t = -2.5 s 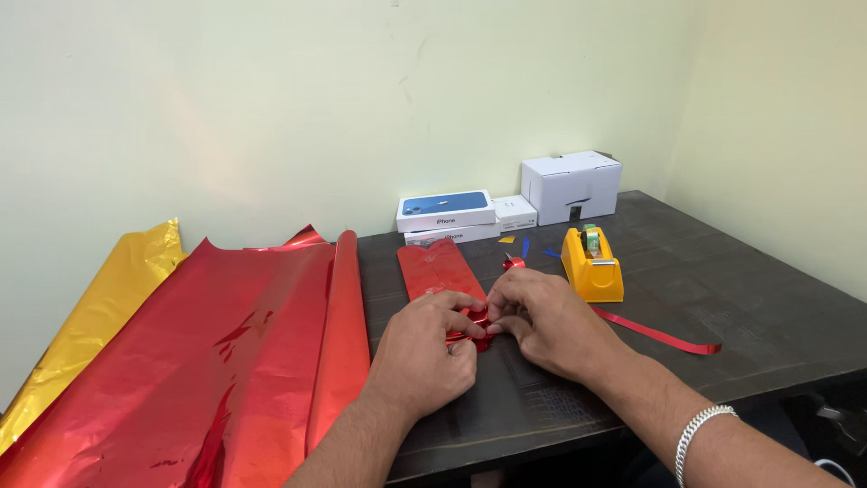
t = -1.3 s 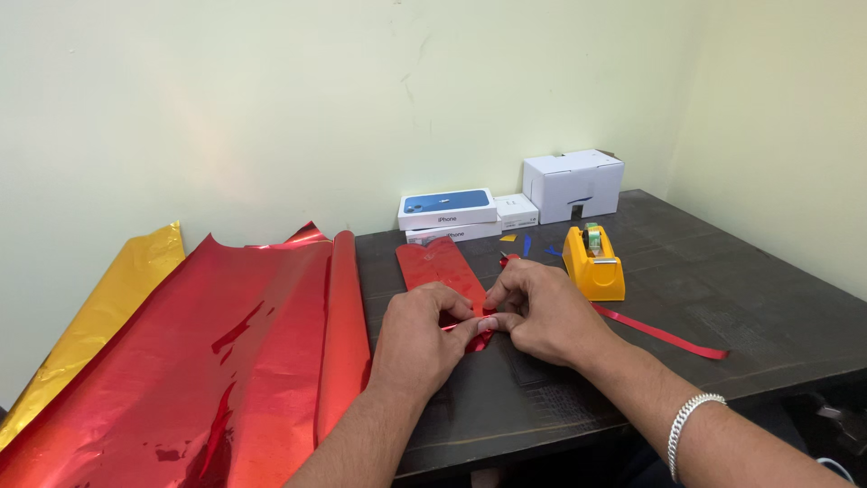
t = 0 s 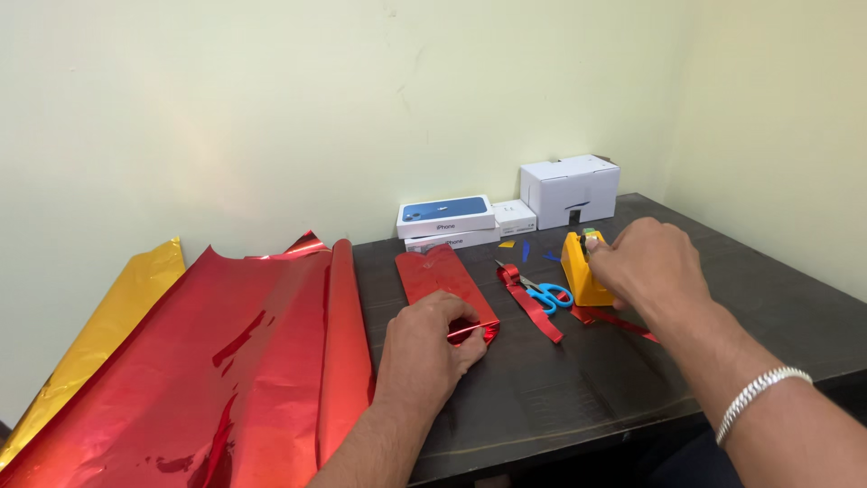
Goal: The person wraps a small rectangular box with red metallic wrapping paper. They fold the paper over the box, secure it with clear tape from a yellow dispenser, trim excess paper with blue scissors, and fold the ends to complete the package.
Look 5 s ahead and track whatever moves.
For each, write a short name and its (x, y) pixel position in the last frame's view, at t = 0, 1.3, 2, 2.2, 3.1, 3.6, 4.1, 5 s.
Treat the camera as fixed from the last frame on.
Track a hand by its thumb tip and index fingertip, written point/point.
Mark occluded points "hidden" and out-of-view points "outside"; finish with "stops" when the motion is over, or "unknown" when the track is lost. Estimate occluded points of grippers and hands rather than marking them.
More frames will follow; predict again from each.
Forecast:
piece of clear tape: hidden hidden (604, 261) (603, 267) (607, 271) (604, 277) (609, 281) (495, 320)
right hand: (598, 247)/(612, 269) (616, 252)/(620, 264) (614, 267)/(624, 275) (616, 271)/(623, 278) (617, 270)/(615, 276) (618, 274)/(633, 273) (621, 279)/(647, 265) (503, 325)/(498, 277)

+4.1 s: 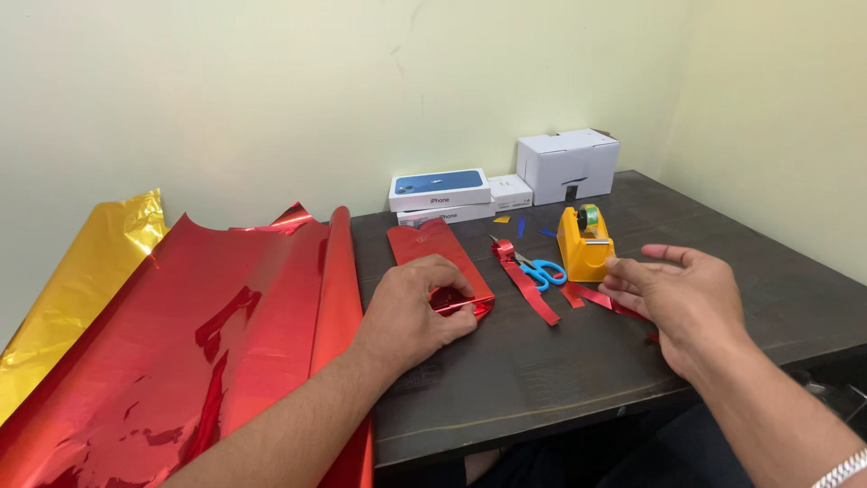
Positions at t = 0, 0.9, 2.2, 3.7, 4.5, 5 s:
piece of clear tape: (606, 267) (489, 304) hidden (487, 307) hidden hidden
right hand: (619, 264)/(644, 251) (497, 309)/(494, 259) (494, 313)/(483, 256) (481, 310)/(492, 243) (520, 298)/(492, 288) (522, 300)/(501, 292)

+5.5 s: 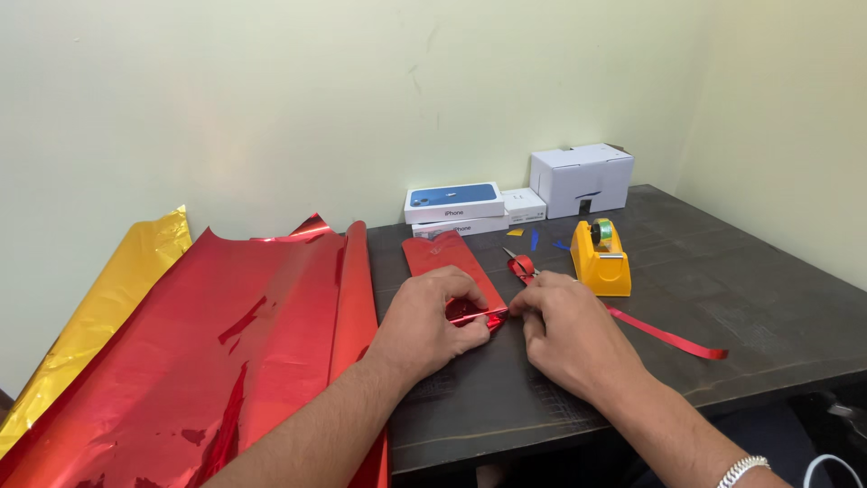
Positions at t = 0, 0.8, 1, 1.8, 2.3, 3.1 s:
left hand: (481, 326)/(477, 306) (452, 310)/(478, 305) (435, 310)/(472, 306) (459, 326)/(502, 301) (456, 328)/(508, 299) (478, 335)/(478, 322)
right hand: (533, 314)/(517, 309) (470, 346)/(511, 299) (482, 347)/(513, 311) (560, 326)/(562, 326) (491, 350)/(503, 322) (486, 344)/(491, 325)

